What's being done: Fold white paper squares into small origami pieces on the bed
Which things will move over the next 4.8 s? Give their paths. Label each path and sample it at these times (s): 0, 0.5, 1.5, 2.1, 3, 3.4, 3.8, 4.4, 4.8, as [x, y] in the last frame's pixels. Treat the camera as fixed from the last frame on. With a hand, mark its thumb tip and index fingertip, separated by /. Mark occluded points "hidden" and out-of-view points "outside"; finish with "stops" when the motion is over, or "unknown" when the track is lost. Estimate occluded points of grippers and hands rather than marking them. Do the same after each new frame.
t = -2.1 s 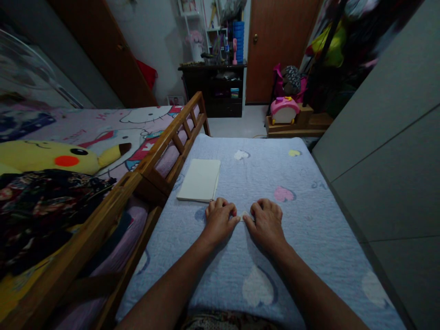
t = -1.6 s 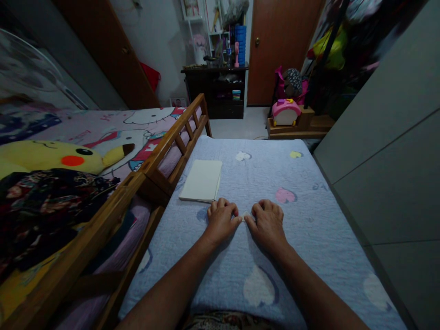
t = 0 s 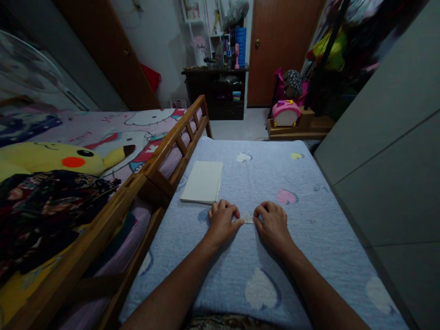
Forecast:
small folded white origami paper: [248, 220] [246, 220] [251, 213] [251, 212] [253, 213] [253, 214] [251, 214] [250, 214] [250, 210]
left hand: [242, 221]/[239, 218] [243, 222]/[242, 220] [248, 215]/[247, 217] [245, 214]/[244, 217] [248, 215]/[247, 218] [250, 214]/[247, 219] [251, 216]/[247, 218] [248, 215]/[245, 219] [246, 210]/[248, 210]

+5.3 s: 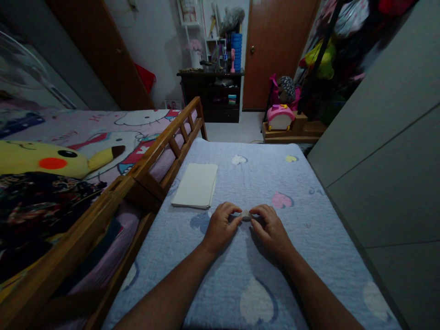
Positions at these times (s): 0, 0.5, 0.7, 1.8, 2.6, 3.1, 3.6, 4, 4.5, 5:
left hand: [241, 217]/[243, 215] [243, 217]/[244, 219] [244, 220]/[245, 222] [233, 213]/[233, 217] [225, 216]/[237, 216] [237, 218]/[237, 220] [235, 216]/[237, 215] [235, 216]/[238, 216] [236, 216]/[238, 213] [243, 216]/[242, 214]
right hand: [254, 221]/[249, 216] [250, 220]/[249, 220] [248, 221]/[248, 222] [261, 223]/[259, 223] [263, 222]/[254, 224] [249, 221]/[251, 226] [250, 220]/[244, 221] [247, 221]/[241, 221] [248, 221]/[246, 225] [250, 216]/[248, 218]

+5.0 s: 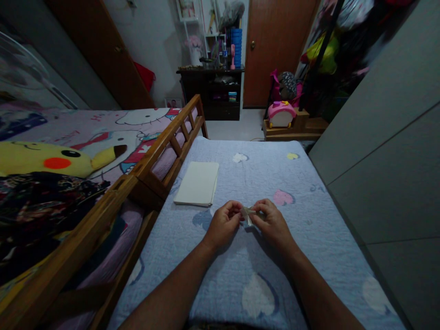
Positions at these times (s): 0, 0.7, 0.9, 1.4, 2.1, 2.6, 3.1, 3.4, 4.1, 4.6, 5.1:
small folded white origami paper: [246, 215] [248, 211] [246, 214] [246, 213] [244, 216] [244, 219] [245, 226] [246, 225] [244, 221] [243, 214] [246, 215]
left hand: [244, 214]/[243, 211] [251, 218]/[246, 214] [246, 211]/[245, 213] [244, 212]/[243, 214] [247, 211]/[243, 207] [247, 212]/[243, 210] [247, 219]/[246, 217] [245, 220]/[247, 218] [246, 218]/[245, 209] [246, 224]/[248, 212] [246, 223]/[249, 209]
right hand: [251, 214]/[250, 215] [252, 214]/[253, 218] [251, 215]/[250, 217] [248, 216]/[249, 215] [252, 215]/[246, 218] [250, 212]/[247, 213] [244, 220]/[244, 215] [246, 219]/[247, 218] [249, 217]/[254, 217] [248, 221]/[246, 215] [251, 217]/[245, 218]

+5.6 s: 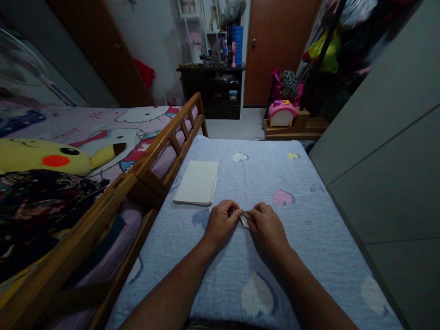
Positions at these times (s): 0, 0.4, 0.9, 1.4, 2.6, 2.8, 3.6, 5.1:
small folded white origami paper: [245, 219] [246, 218] [249, 215] [247, 214] [243, 210] [243, 211] [244, 214] [244, 217]
right hand: [249, 219]/[244, 218] [250, 222]/[245, 216] [258, 219]/[255, 210] [263, 216]/[259, 219] [250, 214]/[248, 214] [251, 212]/[251, 214] [245, 214]/[246, 218] [253, 220]/[249, 216]

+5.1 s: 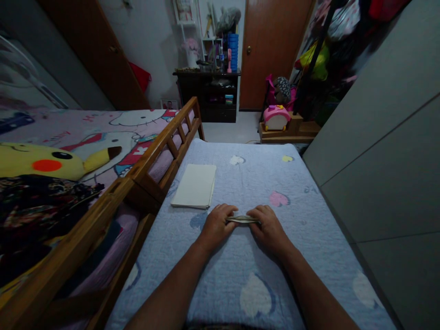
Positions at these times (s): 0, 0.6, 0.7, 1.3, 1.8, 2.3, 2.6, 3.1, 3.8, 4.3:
small folded white origami paper: [242, 219] [237, 223] [237, 223] [241, 215] [240, 214] [243, 212] [242, 215] [247, 211] stops
left hand: [236, 221]/[239, 214] [240, 228]/[238, 218] [240, 232]/[239, 220] [238, 218]/[235, 202] [238, 218]/[237, 204] [240, 214]/[238, 205] [243, 215]/[239, 208] [248, 219]/[244, 214] [251, 220]/[243, 216] [245, 216]/[241, 215]
right hand: [251, 222]/[246, 218] [249, 223]/[246, 221] [247, 225]/[245, 220] [251, 218]/[251, 220] [249, 217]/[247, 218] [248, 217]/[246, 222] [244, 217]/[244, 221] [250, 213]/[250, 218] [251, 218]/[250, 219] [251, 220]/[250, 225]

